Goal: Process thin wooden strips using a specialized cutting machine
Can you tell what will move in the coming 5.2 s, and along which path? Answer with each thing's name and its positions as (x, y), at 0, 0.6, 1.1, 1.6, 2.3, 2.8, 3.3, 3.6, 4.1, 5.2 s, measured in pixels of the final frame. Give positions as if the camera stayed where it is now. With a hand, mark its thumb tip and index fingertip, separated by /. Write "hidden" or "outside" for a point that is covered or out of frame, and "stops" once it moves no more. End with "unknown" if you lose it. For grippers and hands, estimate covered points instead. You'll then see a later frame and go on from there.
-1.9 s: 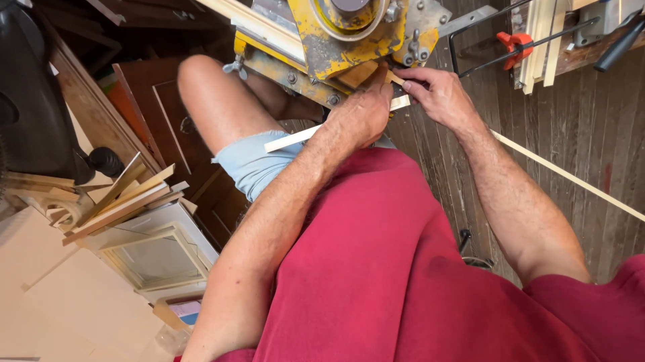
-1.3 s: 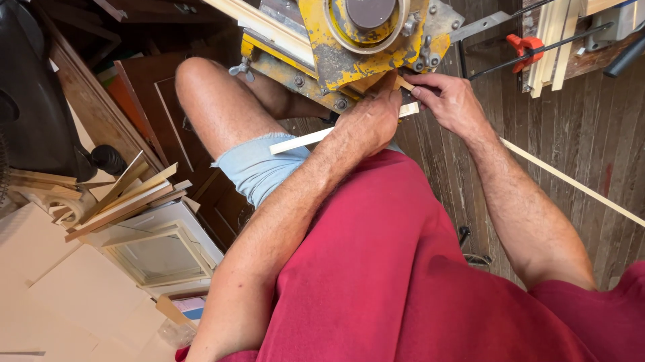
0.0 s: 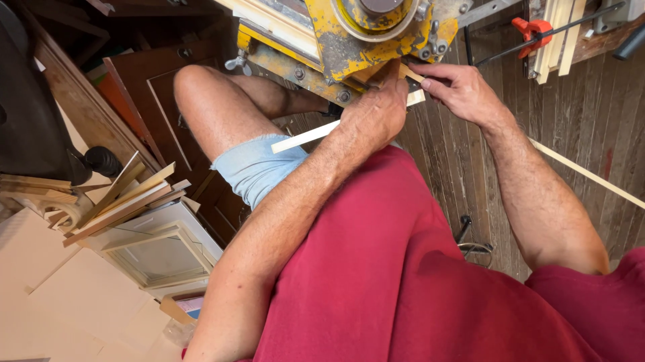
short pale wooden strip: (346, 124) (343, 123) (343, 120) (344, 123) (346, 124) (343, 124) (343, 123) (342, 123) (343, 122) (344, 138)
left hand: (395, 97)/(398, 85) (390, 101)/(395, 92) (394, 100)/(397, 91) (391, 99)/(396, 97) (391, 101)/(395, 99) (390, 101)/(395, 97) (391, 101)/(395, 95) (393, 99)/(396, 94) (394, 100)/(396, 97) (389, 128)/(390, 126)
right hand: (424, 83)/(411, 67) (423, 81)/(411, 66) (421, 79)/(409, 64) (423, 79)/(413, 63) (424, 79)/(413, 64) (422, 80)/(411, 65) (421, 81)/(411, 65) (420, 81)/(410, 65) (421, 81)/(410, 65) (438, 92)/(426, 75)

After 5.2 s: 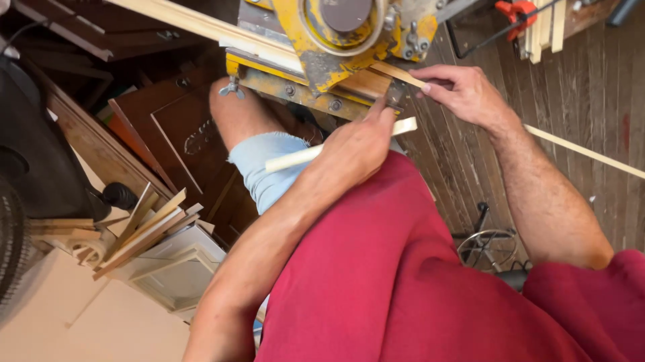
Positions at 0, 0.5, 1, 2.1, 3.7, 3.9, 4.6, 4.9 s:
long thin wooden strip: (536, 132) (463, 205) (432, 260) (444, 251) (452, 184) (448, 184) (419, 188) (369, 162)
short pale wooden strip: (339, 147) (292, 160) (255, 190) (259, 181) hidden (510, 180) (380, 146) (379, 140)
left hand: (381, 131)/(382, 129) (320, 162)/(319, 154) (296, 201)/(294, 199) (307, 193)/(302, 191) (346, 164)/(345, 156) (311, 154)/(315, 146) (262, 147)/(274, 137) (257, 126)/(261, 118)
right hand: (426, 89)/(412, 74) (424, 155)/(411, 132) (320, 214)/(307, 206) (324, 206)/(329, 201) unknown

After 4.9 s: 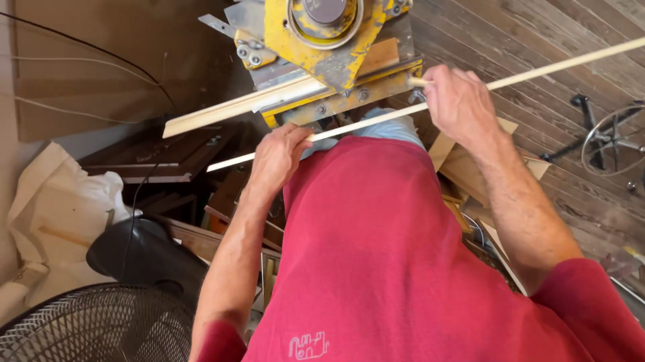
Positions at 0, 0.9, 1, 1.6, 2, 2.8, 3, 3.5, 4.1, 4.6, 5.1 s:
long thin wooden strip: (423, 107) (423, 98) (412, 104) (386, 66) (381, 69) (380, 66) (382, 65) (381, 66) (381, 66) (373, 68) (371, 68)
short pale wooden strip: (419, 82) (441, 64) (445, 60) (454, 4) (452, 10) (414, 36) (411, 45) hidden hidden hidden hidden
left hand: (314, 143)/(313, 136) (290, 141)/(291, 133) (290, 141)/(290, 134) (281, 98)/(288, 93) (279, 101)/(300, 90) (284, 93)/(301, 85) (285, 91)/(302, 84) (282, 93)/(302, 83) (280, 96)/(302, 83) (282, 92)/(299, 84) (285, 90)/(301, 84)
right hand: (426, 93)/(427, 85) (443, 67)/(450, 75) (444, 64)/(461, 72) (452, 6)/(462, 15) (447, 12)/(462, 21) (409, 42)/(412, 20) (399, 47)/(411, 36) (394, 54)/(383, 56) (365, 81)/(374, 65) stops

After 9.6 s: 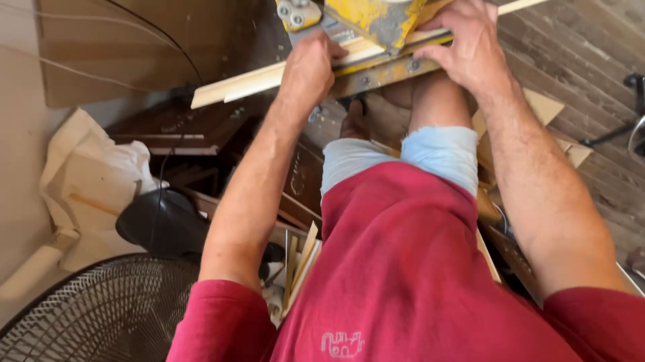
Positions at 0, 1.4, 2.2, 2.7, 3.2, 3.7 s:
left hand: (325, 64)/(342, 56) (328, 61)/(347, 54) (336, 59)/(349, 53) stops

